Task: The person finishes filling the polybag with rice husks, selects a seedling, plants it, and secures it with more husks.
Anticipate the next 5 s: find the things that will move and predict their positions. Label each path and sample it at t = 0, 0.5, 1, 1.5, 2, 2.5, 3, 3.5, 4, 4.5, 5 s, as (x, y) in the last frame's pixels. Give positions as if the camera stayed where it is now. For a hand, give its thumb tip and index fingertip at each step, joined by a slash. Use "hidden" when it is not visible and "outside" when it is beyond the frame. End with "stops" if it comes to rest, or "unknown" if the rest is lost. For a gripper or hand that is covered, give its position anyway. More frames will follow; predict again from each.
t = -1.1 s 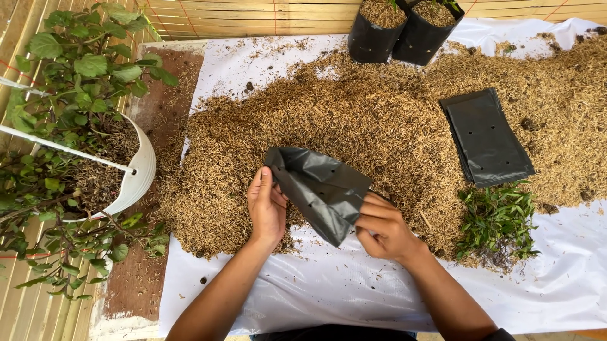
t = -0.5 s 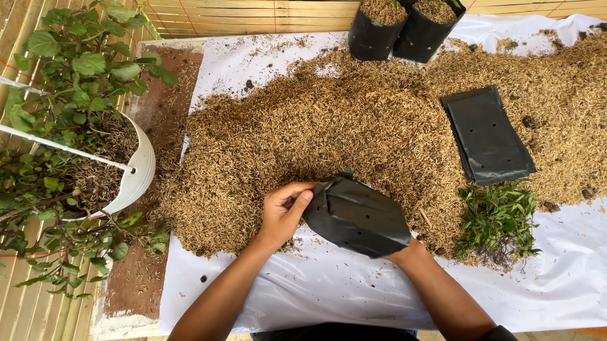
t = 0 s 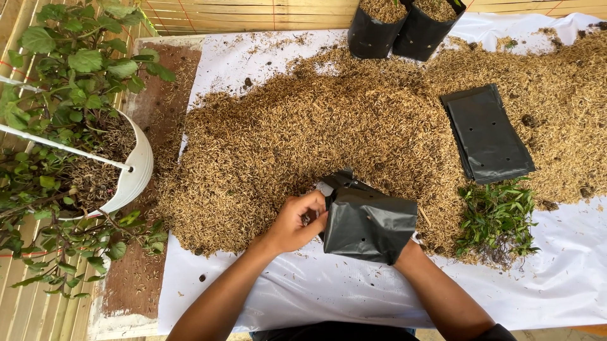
black plastic polybag: (369, 224) (378, 224) (376, 220) (377, 217) (378, 220) (372, 216) (370, 218) (377, 224) (374, 229) (375, 241) (347, 212)
left hand: (330, 213)/(329, 214) (323, 205)/(332, 189) (330, 209)/(333, 203) (329, 209)/(331, 207) (332, 212)/(335, 210) (318, 199)/(325, 199) (331, 206)/(333, 206) (330, 211)/(334, 200) (333, 216)/(338, 205) (325, 234)/(332, 230) (347, 264)/(353, 236)
right hand: (376, 222)/(374, 232) (371, 225)/(369, 234) (367, 223)/(367, 232) (367, 223)/(367, 232) (371, 225)/(371, 233) (368, 226)/(369, 233) (365, 224)/(367, 230) (365, 224)/(367, 230) (365, 225)/(367, 230) (345, 217)/(349, 222) (340, 224)/(344, 229)

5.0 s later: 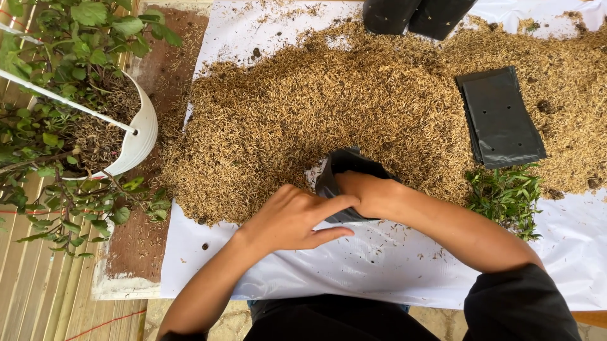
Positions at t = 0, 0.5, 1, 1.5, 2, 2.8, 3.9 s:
black plastic polybag: (349, 186) (347, 194) (347, 192) (345, 181) (347, 187) (344, 198) (348, 200)
left hand: (348, 230)/(356, 204) (340, 224)/(342, 216) (334, 220)/(323, 226) (330, 220)/(327, 222) (331, 223)/(322, 230) (289, 208)/(319, 198) (341, 246)/(313, 180)
right hand: (341, 198)/(345, 202) (345, 192)/(345, 204) (337, 203)/(340, 205) (335, 191)/(343, 193) (333, 192)/(342, 197) (371, 185)/(362, 160) (368, 168)/(367, 159)

